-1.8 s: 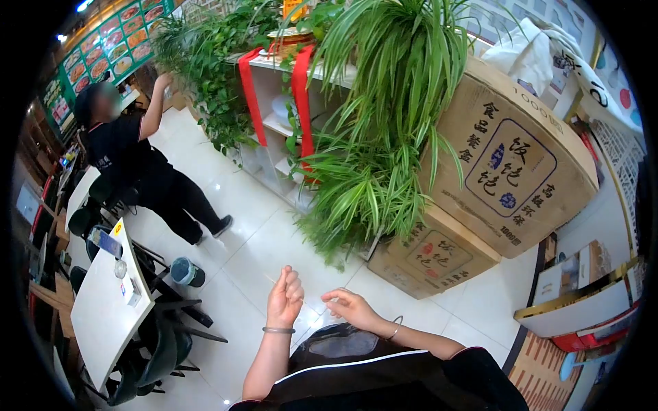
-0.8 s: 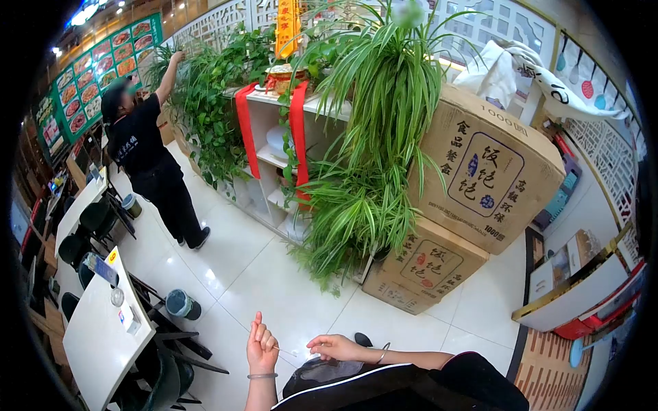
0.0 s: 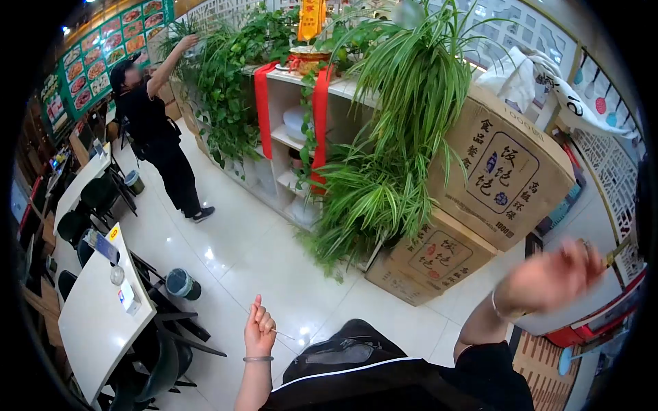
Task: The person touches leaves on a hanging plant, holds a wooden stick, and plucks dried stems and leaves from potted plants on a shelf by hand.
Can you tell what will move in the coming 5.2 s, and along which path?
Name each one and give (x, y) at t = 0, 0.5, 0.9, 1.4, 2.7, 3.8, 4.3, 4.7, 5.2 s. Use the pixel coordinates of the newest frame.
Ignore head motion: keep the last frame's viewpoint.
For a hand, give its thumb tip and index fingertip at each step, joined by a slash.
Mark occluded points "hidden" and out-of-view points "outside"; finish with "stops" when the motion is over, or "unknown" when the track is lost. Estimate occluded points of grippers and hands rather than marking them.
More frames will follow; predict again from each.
bunch of thin dried stems: (262, 323) (238, 303) (207, 268) (187, 244) (151, 213) (187, 131) (197, 106) (194, 99) (193, 102)
left hand: (251, 305)/(259, 298) (226, 289)/(231, 280) (195, 257)/(200, 248) (177, 236)/(183, 227) (148, 205)/(151, 199) (186, 127)/(190, 124) (197, 103)/(201, 102) (195, 98)/(198, 96) (193, 100)/(196, 98)
right hand: (546, 261)/(554, 245) (310, 273)/(301, 260) (255, 207)/(248, 196) (222, 202)/(218, 198) (163, 202)/(163, 203) (207, 105)/(206, 106) (202, 65)/(201, 62) (220, 49)/(222, 45) (229, 52)/(232, 49)

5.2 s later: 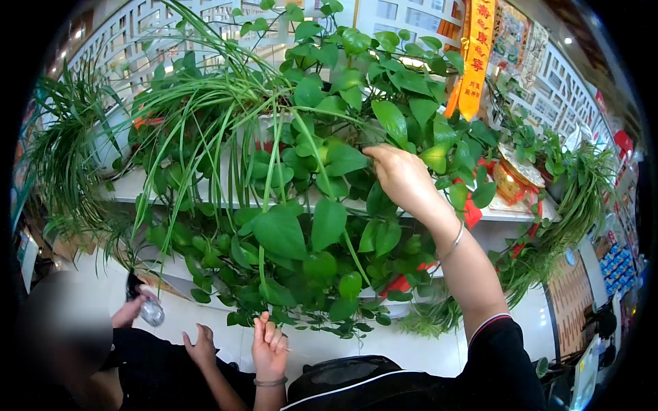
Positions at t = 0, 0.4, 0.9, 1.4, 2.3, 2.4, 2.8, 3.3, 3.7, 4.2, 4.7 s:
bunch of thin dried stems: (268, 329) (289, 327) (295, 329) (296, 325) (308, 318) (306, 322) (291, 326) (292, 317) (274, 331) stops
left hand: (254, 321)/(266, 315) (274, 320)/(287, 314) (278, 320)/(292, 314) (279, 315)/(295, 310) (289, 306)/(305, 306) (287, 310)/(303, 310) (272, 315)/(287, 314) (275, 306)/(290, 306) (257, 321)/(271, 322) stops
right hand: (379, 163)/(370, 151) (364, 169)/(370, 167) (368, 168)/(369, 164) (377, 183)/(378, 182) (375, 188)/(371, 186) (347, 170)/(345, 170) (339, 154)/(331, 156) (342, 162)/(334, 159) (323, 158)/(322, 159) (327, 159)/(330, 156) (333, 164)/(334, 158)

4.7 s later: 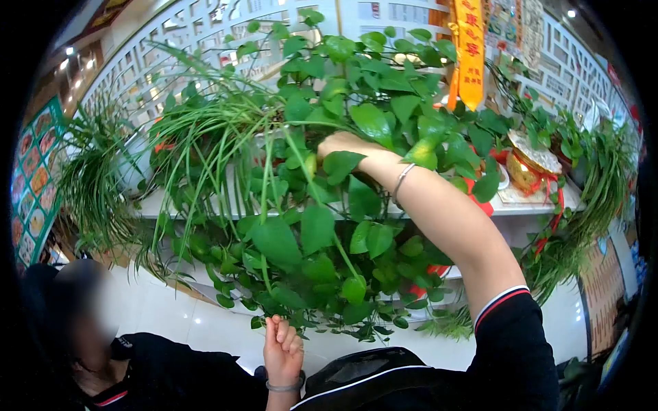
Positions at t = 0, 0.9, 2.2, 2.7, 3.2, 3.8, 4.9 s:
bunch of thin dried stems: (280, 329) hidden (273, 326) (291, 324) (286, 327) (276, 326) (301, 317)
right hand: (328, 172)/(330, 166) (336, 187)/(334, 183) (339, 177)/(340, 176) (351, 203)/(344, 191) (334, 161)/(332, 157) (337, 148)/(341, 146) (337, 154)/(327, 149)

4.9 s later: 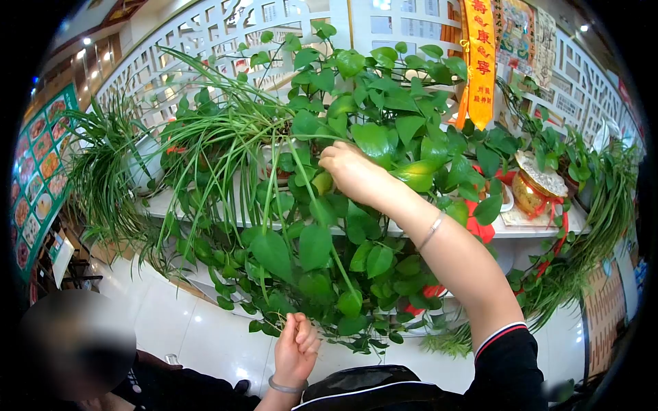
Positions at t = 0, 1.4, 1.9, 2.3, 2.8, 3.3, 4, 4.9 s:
bunch of thin dried stems: (294, 326) (274, 338) (271, 336) (272, 334) (280, 328) (270, 336) (270, 335) (281, 330)
small dried brown leaf: hidden hidden (323, 183) (312, 151) (287, 314) (273, 343) (274, 344) (289, 332)
left hand: (288, 316)/(301, 319) (263, 332)/(276, 333) (263, 330)/(275, 332) (266, 327)/(278, 328) (281, 320)/(297, 328) (266, 328)/(275, 335) (262, 329)/(269, 327) (281, 317)/(292, 315)
right hand: (341, 171)/(331, 166) (327, 186)/(326, 177) (328, 176)/(327, 174) (311, 151)/(313, 148) (285, 314)/(285, 313) (300, 221)/(298, 219) (303, 217)/(307, 217) (297, 312)/(297, 305)

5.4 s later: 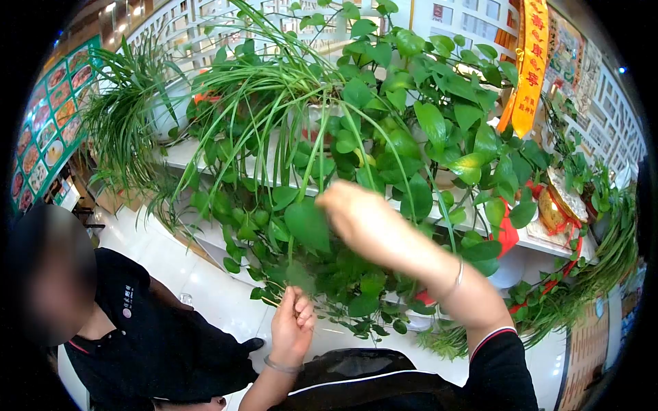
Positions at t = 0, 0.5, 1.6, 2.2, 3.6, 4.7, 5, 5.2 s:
bunch of thin dried stems: (291, 301) (280, 299) (276, 298) (288, 303) (222, 299) (239, 269) (211, 240) (205, 177)
long withered plant strand: hidden hidden hidden hidden hidden (292, 24) (168, 28) (190, 52)
left hand: (287, 290)/(298, 293) (278, 289)/(288, 293) (277, 290)/(286, 295) (290, 292)/(305, 296) (220, 293)/(222, 295) (227, 253)/(236, 250) (220, 218)/(225, 212) (227, 153)/(222, 140)
right hand: (337, 222)/(326, 211) (387, 186)/(384, 178) (378, 183)/(381, 183) (316, 320)/(302, 312) (336, 82)/(339, 78) (288, 5)/(295, 19) outside/(193, 18) (99, 74)/(120, 117)

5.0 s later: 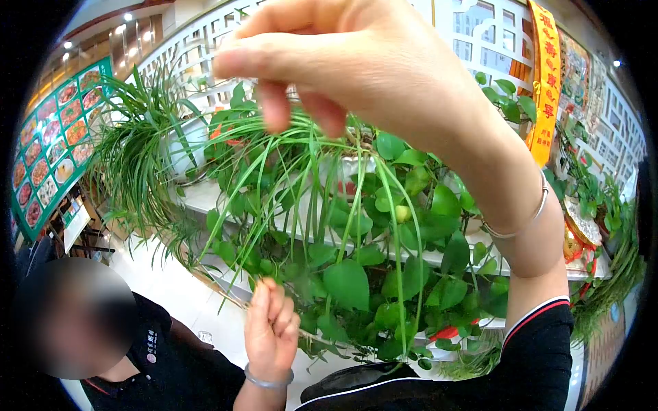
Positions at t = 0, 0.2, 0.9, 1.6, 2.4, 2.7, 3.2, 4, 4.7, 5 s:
bunch of thin dried stems: (257, 311) (259, 262) (288, 293) (288, 289) (271, 298) (269, 313) (267, 320) (280, 319) (290, 302) (283, 300)
long withered plant strand: (218, 98) (250, 134) (309, 199) (308, 283) (294, 279) (290, 278) (278, 285) (303, 283) hidden hidden
left hand: (265, 289)/(270, 283) (284, 238)/(275, 220) (272, 256)/(308, 261) (236, 267)/(298, 245) (260, 284)/(275, 299) (247, 291)/(259, 305) (243, 303)/(254, 318) (268, 296)/(283, 314) (293, 293)/(310, 307) (281, 290)/(299, 300)
right hand: (245, 35)/(252, 84) (121, 189)/(174, 249) (313, 163)/(307, 173) (334, 285)/(333, 291) (320, 326)/(298, 315) (348, 187)/(342, 183) (339, 152)/(338, 151) (346, 148)/(347, 145) (326, 303)/(325, 296) (323, 313)/(320, 297)

